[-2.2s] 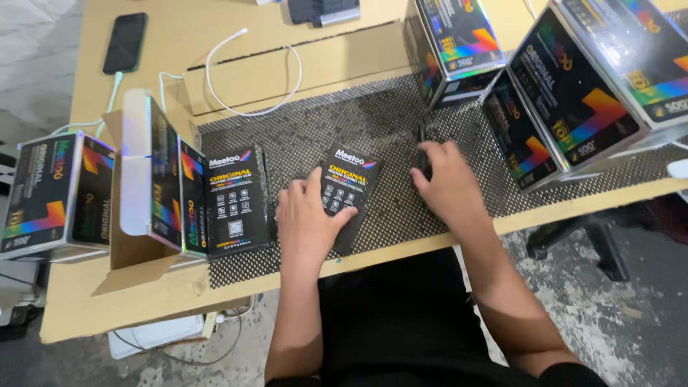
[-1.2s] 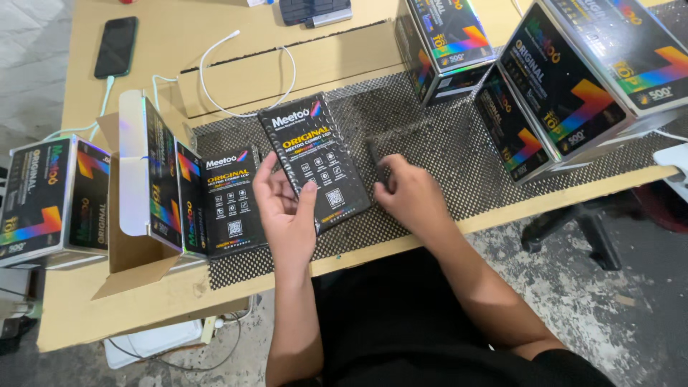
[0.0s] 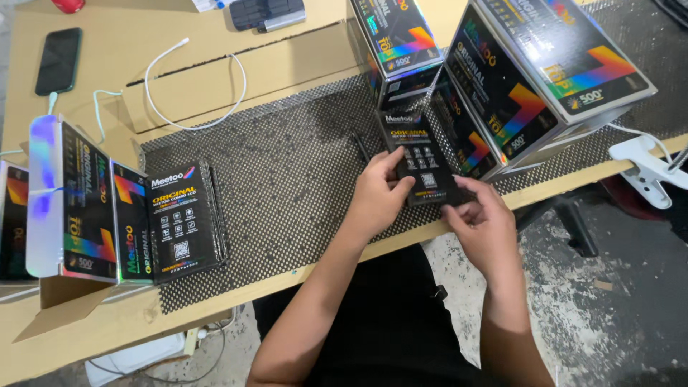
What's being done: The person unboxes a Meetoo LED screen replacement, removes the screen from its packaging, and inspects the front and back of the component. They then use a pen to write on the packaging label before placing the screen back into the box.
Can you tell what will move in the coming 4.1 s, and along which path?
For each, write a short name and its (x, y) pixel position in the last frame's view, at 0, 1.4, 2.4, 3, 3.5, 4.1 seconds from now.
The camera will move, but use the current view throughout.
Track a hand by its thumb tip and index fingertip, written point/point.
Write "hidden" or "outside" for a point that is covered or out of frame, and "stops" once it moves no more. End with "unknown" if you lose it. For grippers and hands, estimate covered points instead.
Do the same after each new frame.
black Meetoo screen pouch: (419, 158) (411, 155) (405, 157) stops
black Meetoo screen pouch: (184, 220) (184, 220) (200, 235) (224, 240) (324, 239) (329, 212)
left hand: (415, 175)/(404, 145) (376, 268)/(372, 227) (224, 302)/(206, 266) (216, 293)/(221, 276) (273, 296)/(279, 283) (313, 261)/(254, 198)
right hand: (449, 208)/(457, 179) (442, 199)/(442, 176) (360, 221)/(354, 223) (357, 226)/(353, 225) (386, 207)/(379, 191) (386, 204)/(390, 200)

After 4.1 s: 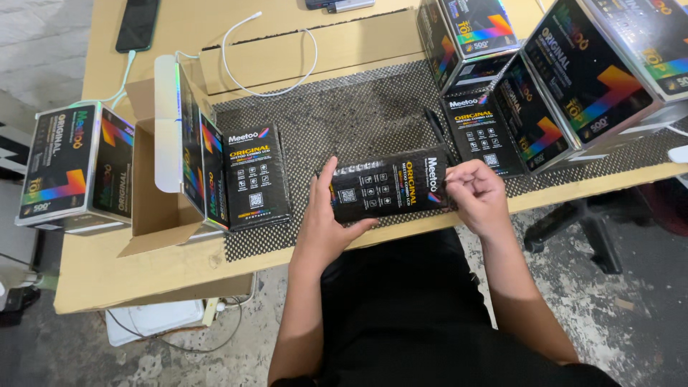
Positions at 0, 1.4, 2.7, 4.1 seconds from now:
black Meetoo screen pouch: (387, 185) (370, 179) (324, 167) (304, 169)
phone replacement screen with flex cable: hidden (498, 180) (480, 174) (467, 181)
left hand: (381, 221)/(332, 156) (369, 215)/(317, 159) (358, 206)/(344, 186) (364, 205)/(345, 197)
right hand: (445, 181)/(450, 176) (540, 206)/(530, 194) (523, 203)/(515, 195) (512, 206)/(502, 200)

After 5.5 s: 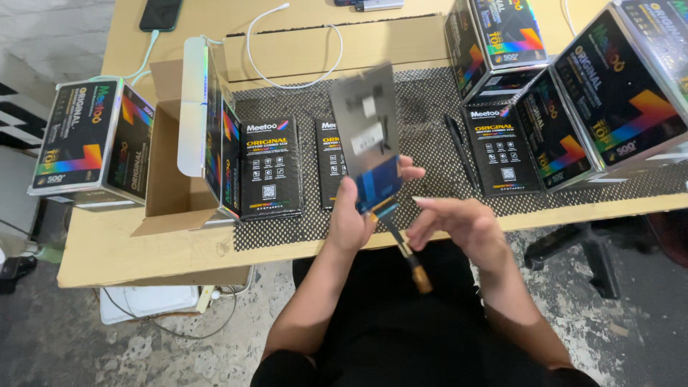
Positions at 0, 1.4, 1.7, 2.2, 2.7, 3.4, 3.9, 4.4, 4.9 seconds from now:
phone replacement screen with flex cable: (367, 137) (364, 137) (364, 138) (361, 136) (351, 134) (346, 134) (356, 138) (356, 142) (351, 124)
left hand: (344, 176)/(405, 155) (366, 171)/(387, 147) (366, 172)/(383, 146) (368, 172)/(379, 144) (358, 172)/(372, 142) (353, 171)/(366, 146) (361, 171)/(376, 148) (364, 170)/(362, 144) (361, 160)/(348, 132)
right hand: (493, 222)/(417, 203) (391, 219)/(366, 206) (397, 223)/(365, 208) (390, 222)/(368, 203) (398, 211)/(377, 192) (404, 208)/(382, 190) (394, 218)/(372, 201) (388, 233)/(369, 211) (413, 242)/(386, 218)

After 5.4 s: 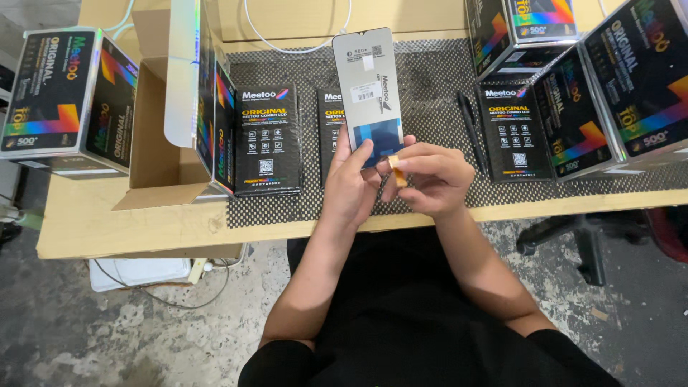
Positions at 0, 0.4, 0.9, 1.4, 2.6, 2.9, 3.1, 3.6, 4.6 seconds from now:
phone replacement screen with flex cable: (369, 97) (372, 95) (380, 96) (380, 95) (394, 102) (392, 102) (371, 99) (367, 98) (389, 109)
left hand: (370, 141)/(358, 110) (370, 139)/(358, 111) (373, 142)/(365, 114) (372, 142)/(368, 115) (378, 164)/(380, 118) (385, 165)/(378, 119) (378, 155)/(364, 111) (371, 147)/(361, 110) (384, 153)/(395, 139)
right hand: (392, 194)/(391, 168) (374, 190)/(388, 163) (378, 180)/(386, 160) (383, 176)/(388, 160) (406, 167)/(403, 138) (404, 165)/(424, 112) (410, 159)/(413, 127) (371, 164)/(406, 106) (380, 178)/(406, 125)

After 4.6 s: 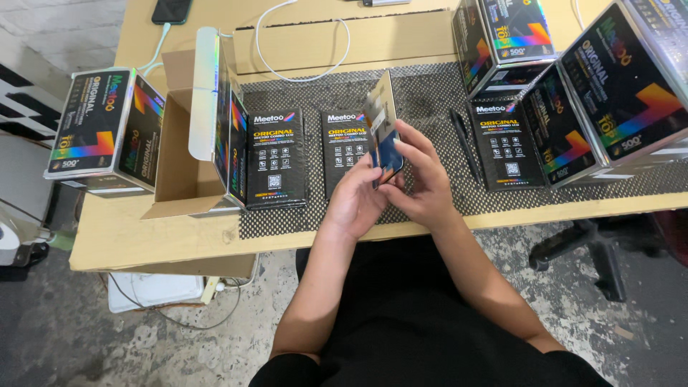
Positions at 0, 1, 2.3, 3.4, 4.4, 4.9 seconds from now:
phone replacement screen with flex cable: (383, 127) (431, 172) (389, 180) (389, 181) (356, 204) (364, 224)
left hand: (381, 167)/(390, 154) (388, 209)/(413, 173) (371, 156)/(376, 139) (366, 156)/(371, 138) (345, 153)/(341, 133) (361, 170)/(357, 152)
right hand: (377, 189)/(397, 140) (458, 161)/(500, 107) (402, 234)/(397, 213) (404, 229)/(408, 174) (390, 272)/(365, 248) (394, 210)/(369, 192)

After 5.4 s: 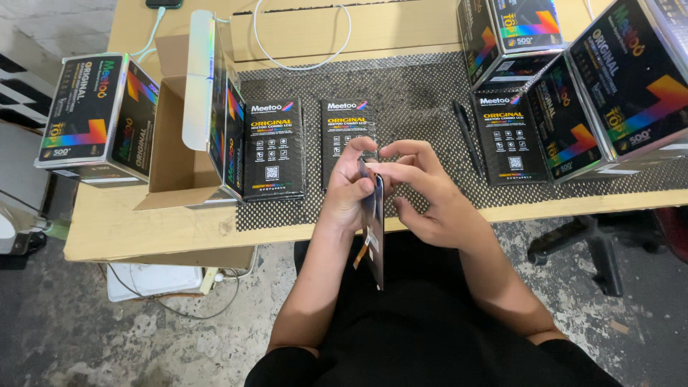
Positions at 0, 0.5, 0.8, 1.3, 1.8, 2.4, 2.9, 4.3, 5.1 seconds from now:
phone replacement screen with flex cable: (373, 224) (381, 201) (364, 176) (375, 160) (401, 167) (404, 165) (380, 154) (391, 148) (387, 147)
left hand: (375, 187)/(369, 148) (356, 151)/(349, 139) (315, 149)/(309, 143) (316, 155)/(310, 130) (347, 178)/(336, 145) (350, 177)/(354, 172) (335, 174)/(338, 171) (348, 177)/(350, 165) (338, 176)/(336, 164)
right hand: (397, 198)/(374, 169) (396, 179)/(383, 146) (436, 187)/(390, 150) (420, 165)/(426, 130) (452, 156)/(444, 152) (475, 150)/(434, 138) (432, 158)/(429, 148) (423, 155)/(427, 159) (428, 208)/(430, 206)

